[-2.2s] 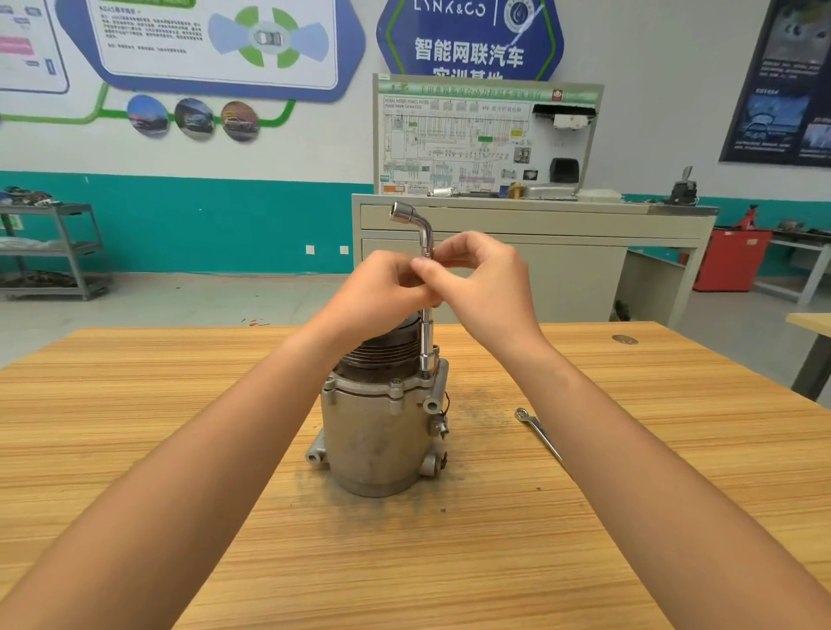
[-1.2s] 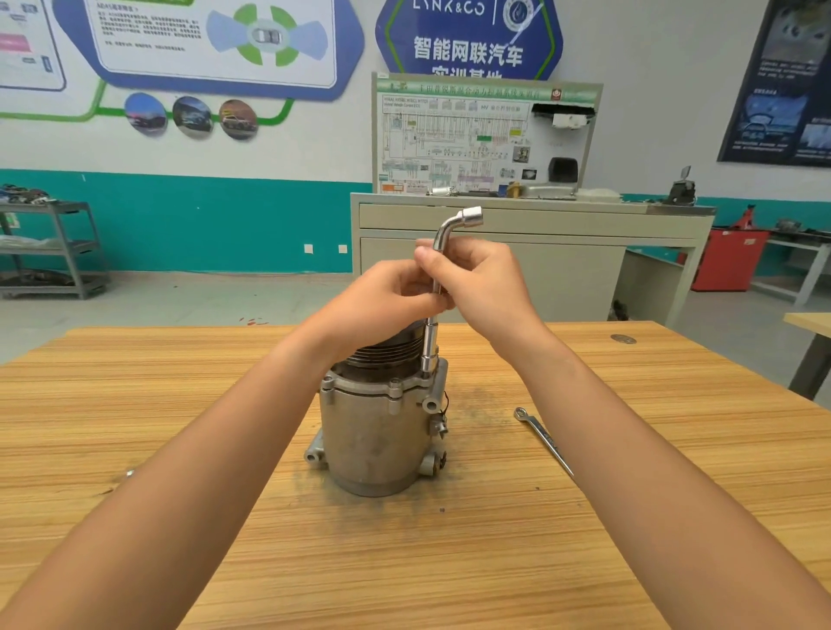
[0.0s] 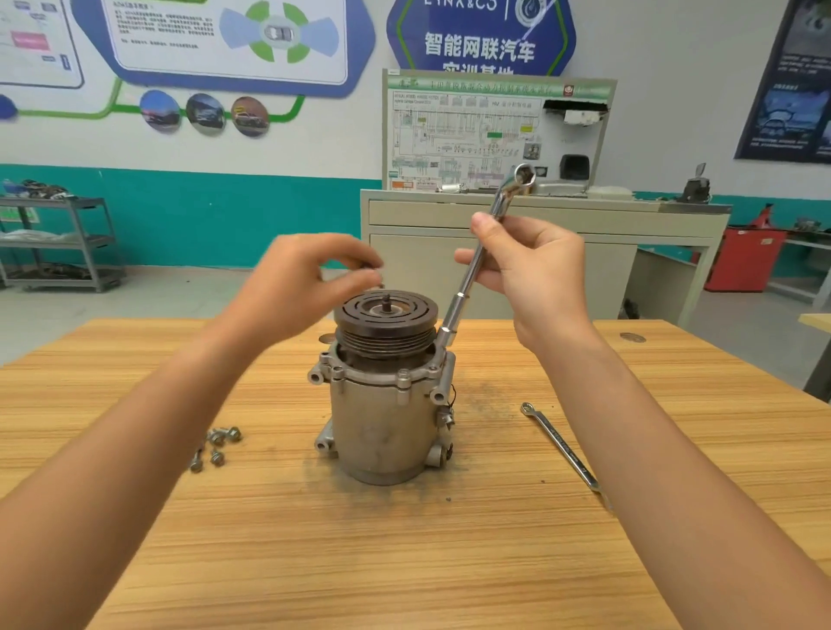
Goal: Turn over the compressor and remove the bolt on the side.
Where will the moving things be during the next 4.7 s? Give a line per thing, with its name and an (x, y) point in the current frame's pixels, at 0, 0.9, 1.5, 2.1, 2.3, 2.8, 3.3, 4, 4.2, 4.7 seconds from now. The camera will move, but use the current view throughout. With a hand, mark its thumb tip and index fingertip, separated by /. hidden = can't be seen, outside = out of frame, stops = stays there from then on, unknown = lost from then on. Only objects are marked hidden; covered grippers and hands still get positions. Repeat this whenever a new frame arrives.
L-shaped chrome socket wrench: (475, 260) (401, 295) stops
small steel flange bolt: (380, 281) (132, 460) (165, 444) hidden hidden hidden hidden hidden hidden hidden
left hand: (379, 275)/(388, 261) (123, 463)/(126, 451) (153, 437)/(164, 429) (226, 279)/(232, 253) (422, 188)/(446, 180) (405, 208)/(413, 222) (421, 239)/(416, 236) (411, 268)/(428, 272) (425, 264)/(409, 277) (417, 267)/(425, 273)
right hand: (471, 214)/(470, 221) (383, 262)/(380, 263) (392, 263)/(394, 219) (388, 257)/(371, 279) (376, 269)/(368, 282) (375, 284)/(378, 296) (378, 292)/(385, 295) (385, 292)/(378, 292) (387, 293)/(391, 290) (390, 292)/(387, 289)

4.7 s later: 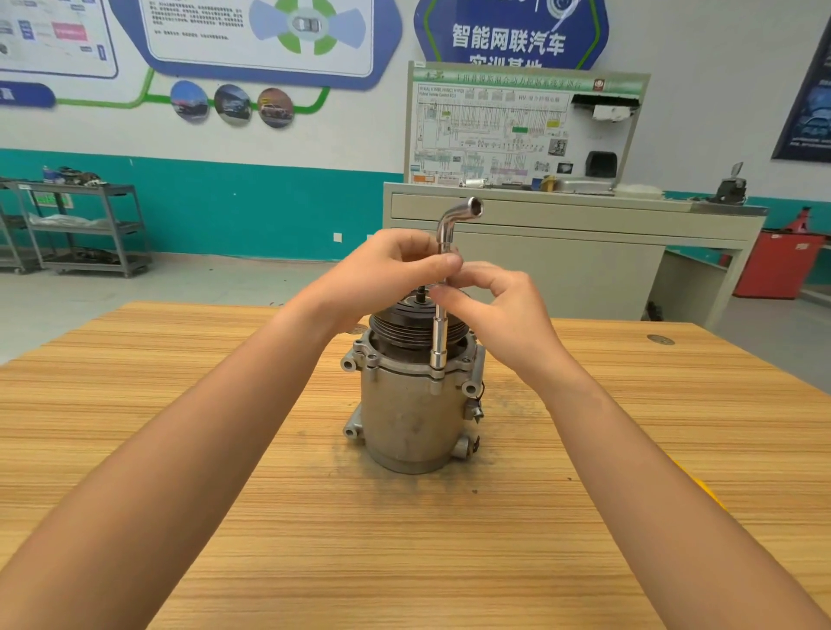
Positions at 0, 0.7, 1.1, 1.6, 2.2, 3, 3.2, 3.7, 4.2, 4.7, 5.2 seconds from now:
left hand: (459, 258)/(466, 264) (462, 262)/(457, 265) (455, 259)/(463, 267) (462, 261)/(459, 265) (454, 265)/(474, 263) (448, 278)/(470, 277) (456, 274)/(452, 277) (468, 270)/(464, 270) (454, 274)/(456, 272) (454, 275)/(466, 270) (450, 266)/(467, 264)
right hand: (430, 281)/(426, 279) (424, 284)/(426, 273) (426, 288)/(428, 281) (422, 291)/(428, 294) (426, 296)/(415, 286) (429, 291)/(419, 283) (424, 300)/(427, 293) (422, 304)/(432, 304) (424, 292)/(422, 292) (424, 293)/(417, 280) (424, 298)/(416, 295)

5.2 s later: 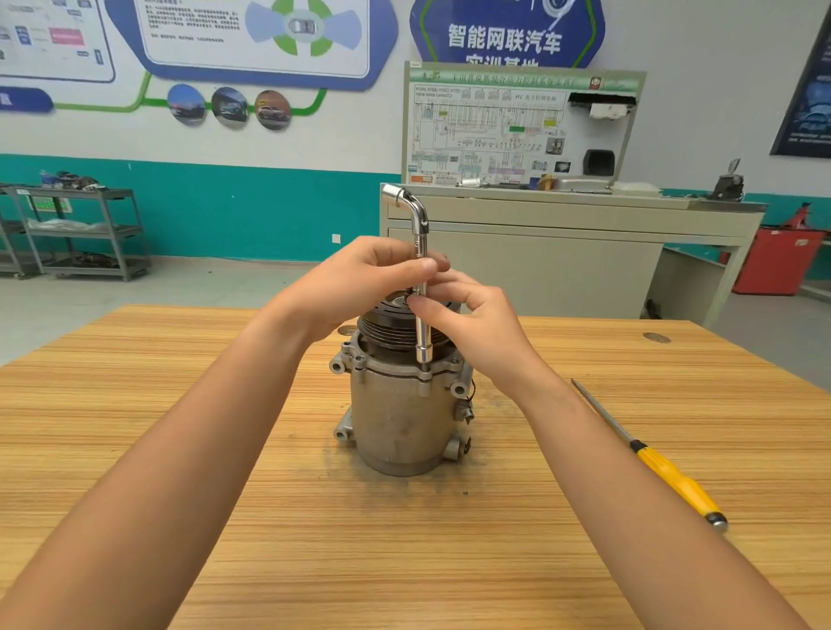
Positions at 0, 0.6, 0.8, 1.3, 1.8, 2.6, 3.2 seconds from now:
L-shaped chrome socket wrench: (422, 274) (423, 274) (420, 275) (428, 267) (480, 252) (477, 256) (425, 283)
small steel flange bolt: (425, 369) (423, 369) (424, 369) (425, 366) (424, 366) (333, 378) (174, 432)
left hand: (435, 267)/(452, 265) (430, 264)/(445, 263) (439, 262)/(437, 264) (431, 245)/(433, 241) (434, 351)/(422, 328) (345, 385)/(357, 378) (171, 418)/(172, 418)
right hand: (410, 299)/(402, 296) (409, 298)/(395, 285) (405, 291)/(400, 286) (409, 272)/(403, 266) (466, 245)/(455, 261) (462, 252)/(453, 260) (408, 282)/(401, 277)

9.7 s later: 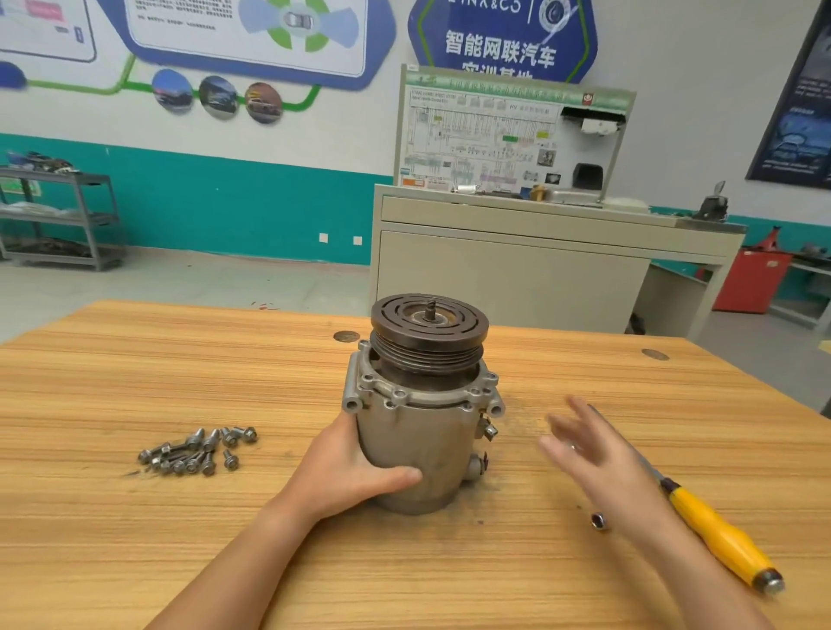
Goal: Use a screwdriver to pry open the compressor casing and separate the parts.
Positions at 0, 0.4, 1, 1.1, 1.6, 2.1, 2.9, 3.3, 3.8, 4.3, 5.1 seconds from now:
gray cylindrical compressor housing: (418, 444) (457, 460) (481, 452) stops
compressor pulley and scroll assembly: (427, 344) (467, 359) (495, 362) (497, 361) (502, 331) (500, 339) (490, 312) (478, 289) (403, 267) (318, 312) (295, 406)
left hand: (420, 475)/(396, 401) (460, 491)/(437, 406) (499, 406)/(463, 290) (504, 413)/(465, 297) (505, 339)/(469, 243) (511, 328)/(475, 251) (503, 259)/(477, 279) (496, 251)/(471, 263) (418, 211)/(411, 237) (310, 256)/(334, 285) (279, 356)/(311, 382)
right hand: (529, 434)/(561, 385) (479, 467)/(512, 367) (508, 403)/(518, 286) (508, 400)/(513, 292) (522, 313)/(523, 244) (519, 305)/(518, 258) (506, 247)/(480, 264) (488, 222)/(468, 246) (406, 201)/(397, 233) (310, 246)/(314, 277) (274, 344)/(286, 372)

